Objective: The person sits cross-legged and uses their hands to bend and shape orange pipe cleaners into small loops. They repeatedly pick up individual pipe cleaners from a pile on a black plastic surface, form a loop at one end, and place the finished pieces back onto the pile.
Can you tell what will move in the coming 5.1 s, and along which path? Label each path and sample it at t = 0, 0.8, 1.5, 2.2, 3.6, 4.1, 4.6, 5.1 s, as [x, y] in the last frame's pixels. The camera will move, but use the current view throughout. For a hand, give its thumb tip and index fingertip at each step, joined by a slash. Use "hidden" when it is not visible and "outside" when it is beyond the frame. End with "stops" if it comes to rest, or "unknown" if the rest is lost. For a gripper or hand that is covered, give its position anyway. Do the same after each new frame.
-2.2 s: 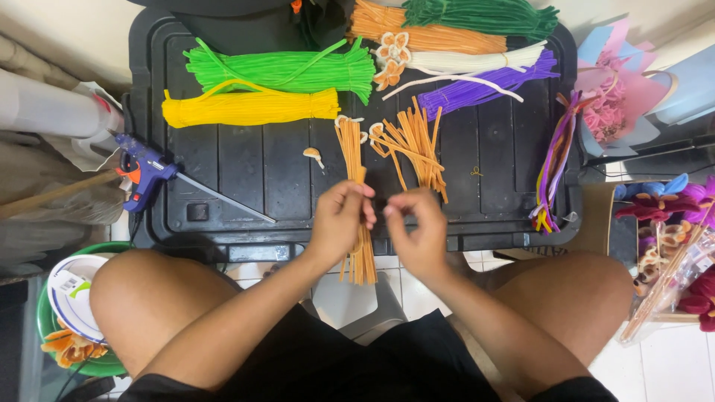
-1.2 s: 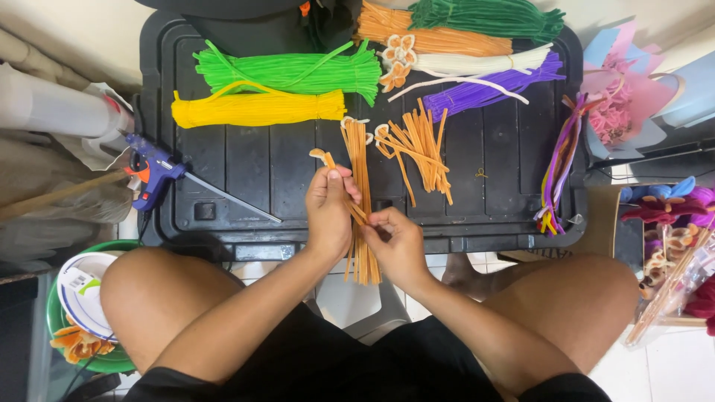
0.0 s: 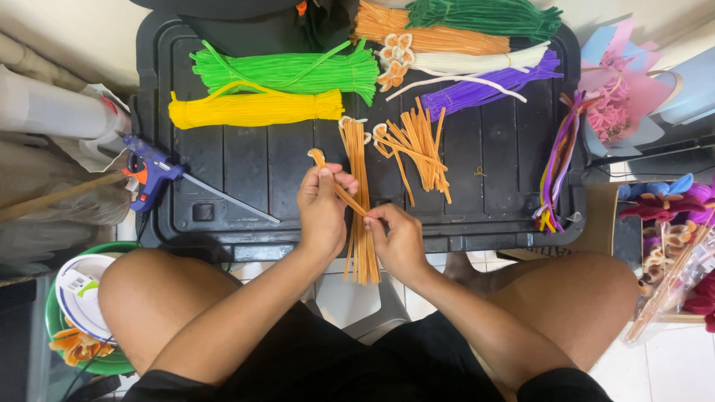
orange pipe cleaner pair: [344, 193] [416, 135] [427, 130] [427, 130] hidden hidden hidden hidden
orange pipe cleaner pair: hidden hidden hidden [364, 201] [380, 202] [377, 204] [376, 202] [356, 205]
left hand: [323, 170]/[339, 169] [355, 189]/[350, 185] [345, 186]/[348, 185] [351, 189]/[350, 184] [379, 196]/[394, 205] [378, 197]/[391, 212] [376, 198]/[389, 214] [341, 175]/[364, 180]
right hand: [369, 217]/[367, 220] [425, 182]/[423, 183] [421, 175]/[430, 160] [372, 216]/[368, 212] [406, 188]/[407, 165] [396, 194]/[391, 177] [394, 200]/[387, 181] [356, 240]/[357, 230]

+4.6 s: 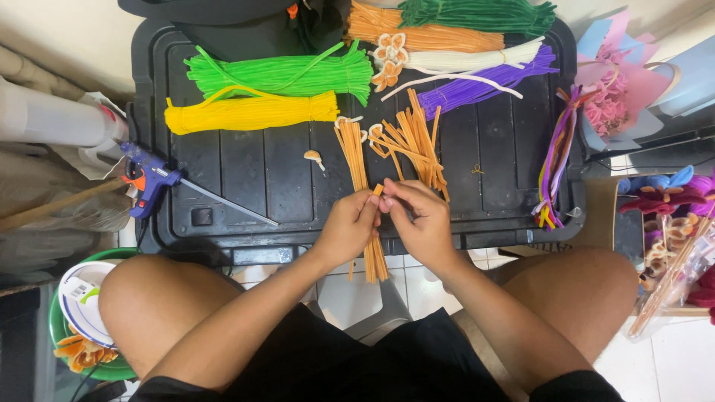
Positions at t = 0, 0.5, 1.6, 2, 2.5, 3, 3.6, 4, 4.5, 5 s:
orange pipe cleaner pair: [372, 203] [353, 206] [342, 197] [340, 198] [340, 197] [339, 197] [417, 120] [417, 120] [417, 120] hidden
orange pipe cleaner pair: hidden hidden hidden hidden hidden hidden hidden hidden [359, 199] [358, 219]
left hand: [373, 199]/[386, 215] [338, 177]/[361, 181] [322, 169]/[344, 172] [316, 168]/[337, 167] [311, 166]/[333, 166] [312, 168]/[332, 167] [357, 192]/[346, 183] [347, 188]/[347, 188] [349, 187]/[344, 184] [364, 197]/[369, 187]
right hand: [391, 200]/[383, 181] [354, 241]/[354, 231] [362, 226]/[363, 221] [363, 224]/[366, 220] [365, 222]/[367, 220] [366, 224]/[365, 227] [437, 165]/[443, 156] [366, 221]/[358, 218] [366, 223]/[356, 212] [360, 223]/[351, 224]

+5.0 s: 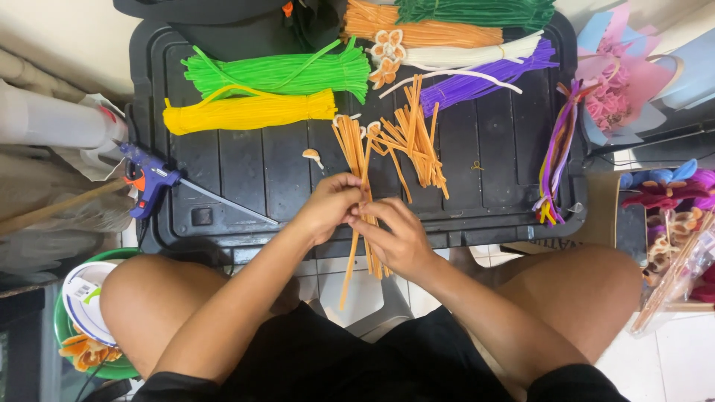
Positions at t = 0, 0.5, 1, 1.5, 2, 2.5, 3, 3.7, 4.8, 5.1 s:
orange pipe cleaner pair: [357, 218] [363, 199] [356, 200] [380, 222] [424, 342] [400, 263] [378, 231] [372, 225] [370, 221] [366, 217]
left hand: [364, 195]/[368, 186] [351, 171]/[373, 171] [371, 192]/[378, 178] [406, 235]/[409, 229] [433, 366]/[438, 365] [406, 272]/[413, 262] [386, 234]/[405, 217] [380, 229]/[398, 223] [376, 223]/[388, 219] [374, 219]/[386, 213]
right hand: [358, 221]/[350, 222] [369, 217]/[364, 222] [447, 172]/[414, 171] [468, 170]/[422, 162] [517, 149]/[480, 135] [484, 152]/[452, 145] [418, 242]/[409, 236] [403, 249]/[404, 244] [410, 234]/[396, 223] [418, 268]/[395, 247]

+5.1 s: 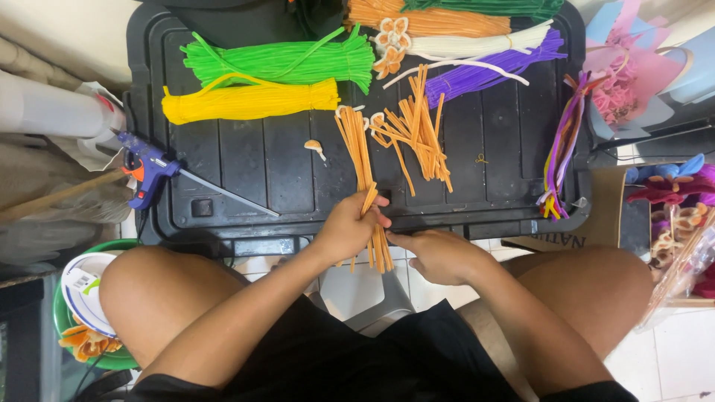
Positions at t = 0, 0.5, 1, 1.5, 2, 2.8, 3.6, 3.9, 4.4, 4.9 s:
orange pipe cleaner pair: [365, 210] [365, 211] [363, 209] [368, 218] [375, 223] [380, 215] stops
left hand: [373, 212]/[385, 206] [371, 213]/[384, 206] [370, 210]/[383, 204] [381, 210]/[394, 220] [391, 212]/[394, 235] [380, 207]/[394, 223] [386, 210]/[393, 223] [383, 210]/[390, 227] [388, 211]/[391, 229] [389, 212]/[392, 233]
right hand: [418, 262]/[395, 240] [412, 235]/[411, 237] [414, 245]/[421, 251] [406, 200]/[402, 192] [396, 204]/[392, 197] [395, 202]/[391, 190] [396, 201]/[390, 193] stops

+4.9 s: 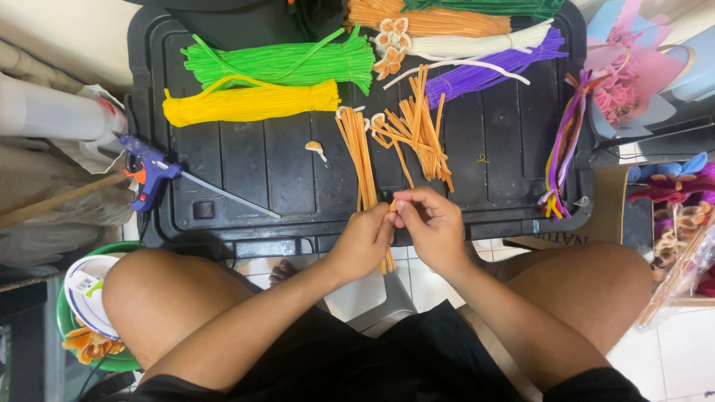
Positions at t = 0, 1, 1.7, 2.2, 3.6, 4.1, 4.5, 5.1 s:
orange pipe cleaner pair: [387, 216] [350, 197] [350, 201] [350, 198] [391, 157] [400, 128] hidden hidden
orange pipe cleaner pair: hidden hidden hidden hidden hidden hidden [370, 202] [383, 227]
left hand: [392, 212]/[395, 233] [330, 165]/[348, 169] [326, 166]/[344, 173] [332, 169]/[354, 177] [333, 156]/[347, 158] [356, 189]/[354, 187] [362, 184]/[367, 188] [346, 174]/[339, 166]
right hand: [401, 204]/[394, 196] [370, 238]/[367, 232] [370, 234]/[375, 224] [369, 235]/[369, 231] [403, 195]/[402, 193] [374, 218]/[367, 210] [377, 208]/[364, 205] [383, 216]/[369, 216]

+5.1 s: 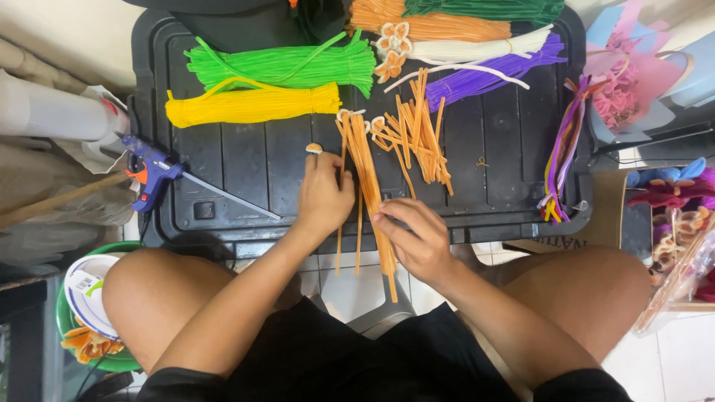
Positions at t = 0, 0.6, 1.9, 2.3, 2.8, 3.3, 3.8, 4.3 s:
orange pipe cleaner pair: [381, 229] [379, 197] [382, 204] [384, 207] [382, 210] [382, 211] [344, 194] [354, 192]
left hand: [345, 176]/[339, 168] [371, 180]/[391, 177] [383, 195]/[393, 214] [388, 198]/[394, 226] [387, 202]/[393, 231] [387, 207]/[392, 231] [328, 163]/[349, 169] [333, 162]/[354, 167]
right hand: [382, 217]/[367, 218] [374, 221]/[371, 235] [398, 197]/[398, 177] [401, 194]/[396, 181] [396, 198]/[394, 180] [396, 198]/[389, 192] [357, 250]/[360, 226] [367, 233]/[373, 232]

